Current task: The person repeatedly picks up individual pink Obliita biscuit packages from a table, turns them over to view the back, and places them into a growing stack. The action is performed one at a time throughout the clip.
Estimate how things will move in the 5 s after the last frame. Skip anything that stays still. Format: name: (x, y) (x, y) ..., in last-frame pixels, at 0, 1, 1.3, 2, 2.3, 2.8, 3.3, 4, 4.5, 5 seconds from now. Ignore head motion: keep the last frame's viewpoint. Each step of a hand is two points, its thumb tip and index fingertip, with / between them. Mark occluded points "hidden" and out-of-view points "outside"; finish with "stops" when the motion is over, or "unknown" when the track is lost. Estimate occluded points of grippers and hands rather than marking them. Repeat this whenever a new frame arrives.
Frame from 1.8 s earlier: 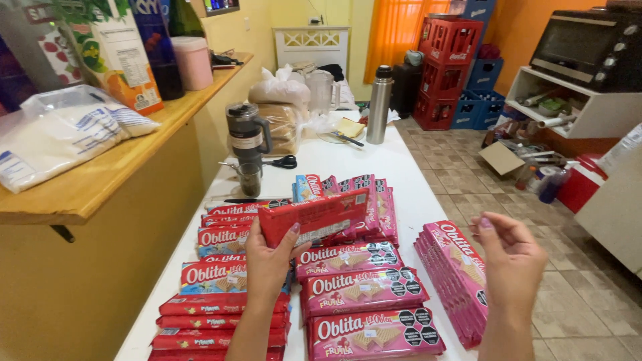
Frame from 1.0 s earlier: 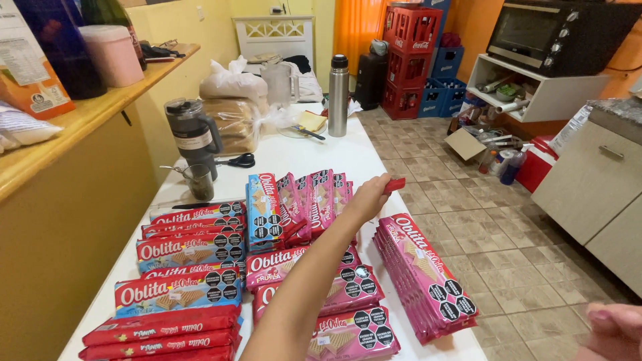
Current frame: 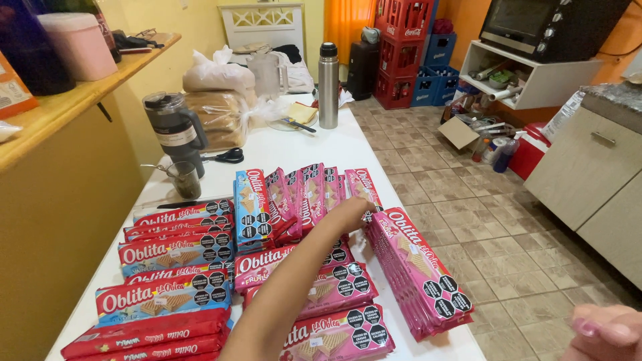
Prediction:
pink Oblita wafer package: (363, 191) (340, 200) stops
pink Oblita wafer package: (323, 290) (323, 290) (322, 286) (280, 235) (284, 230) (292, 236) stops
left hand: (363, 225)/(376, 213) (278, 336)/(263, 287) (276, 334)/(263, 288) (225, 295)/(195, 236) (221, 281)/(180, 212) (228, 289)/(194, 224) (229, 290)/(195, 227) (233, 291)/(201, 228) stops
right hand: (632, 343)/(606, 333) (545, 294)/(548, 284) (509, 280)/(512, 273) (334, 245)/(336, 228) (339, 237)/(338, 225) (342, 216)/(325, 235) (355, 218)/(349, 232) (361, 216)/(357, 240) (357, 218)/(348, 235) (357, 218)/(347, 230)

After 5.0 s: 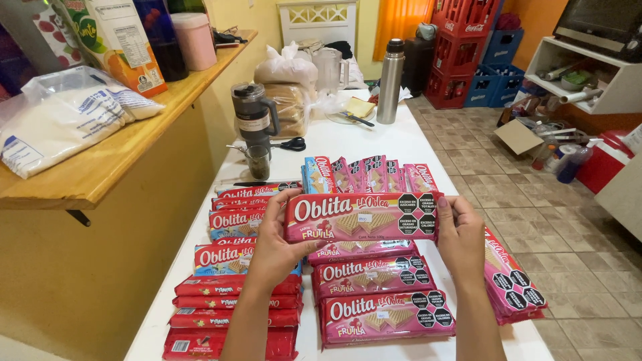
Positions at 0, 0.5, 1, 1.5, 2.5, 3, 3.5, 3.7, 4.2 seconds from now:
pink Oblita wafer package: (362, 217) (363, 216) (364, 217) (365, 217) (341, 230) (335, 224) (354, 214) (364, 211) (359, 214)
left hand: (328, 247)/(300, 193) (326, 247)/(299, 193) (326, 246)/(298, 192) (327, 247)/(300, 192) (367, 257)/(359, 225) (332, 226)/(338, 219) (314, 219)/(310, 209) (308, 212)/(305, 203) (279, 204)/(298, 205)
right hand: (442, 199)/(429, 210) (438, 199)/(425, 209) (441, 199)/(428, 207) (443, 199)/(431, 210) (346, 255)/(345, 247) (372, 222)/(406, 192) (422, 208)/(425, 193) (440, 200)/(434, 192) (438, 199)/(428, 210)

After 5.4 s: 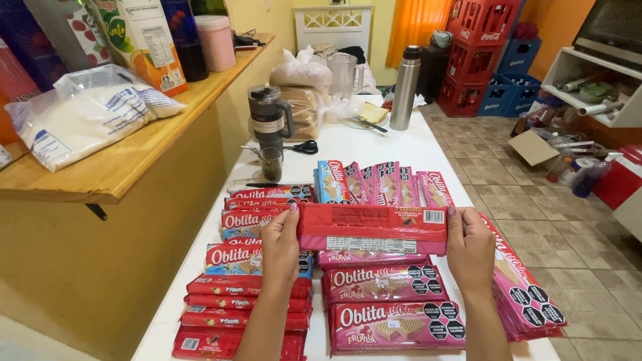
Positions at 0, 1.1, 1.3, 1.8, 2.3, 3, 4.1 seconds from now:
pink Oblita wafer package: (371, 229) (356, 223) (379, 220) (449, 183) (444, 186) (440, 196) (436, 192)
left hand: (298, 207)/(312, 206) (355, 241)/(366, 228) (348, 236)/(357, 219) (320, 220)/(319, 210) (316, 217)/(315, 208) (309, 219)/(309, 210) (305, 221)/(306, 214)
right hand: (454, 209)/(443, 225) (400, 244)/(385, 218) (424, 232)/(410, 215) (468, 189)/(463, 181) (456, 195)/(466, 194) (458, 190)/(484, 176) (426, 214)/(457, 195)

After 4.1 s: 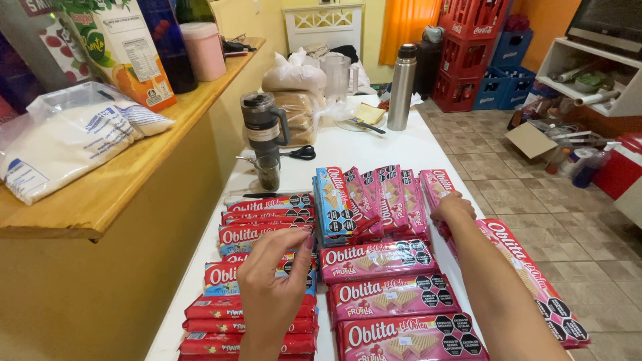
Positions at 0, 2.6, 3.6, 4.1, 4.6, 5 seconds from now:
pink Oblita wafer package: (440, 195) (471, 202) stops
pink Oblita wafer package: (376, 258) (379, 266) (412, 243) stops
left hand: (308, 243)/(308, 235) outside (352, 259)/(325, 203) (349, 260)/(327, 201) (349, 260)/(327, 202) (357, 254)/(337, 204)
right hand: (431, 217)/(461, 196) (412, 255)/(421, 238) (455, 226)/(459, 208) (461, 225)/(460, 206) (459, 225)/(458, 206) (452, 235)/(464, 204)

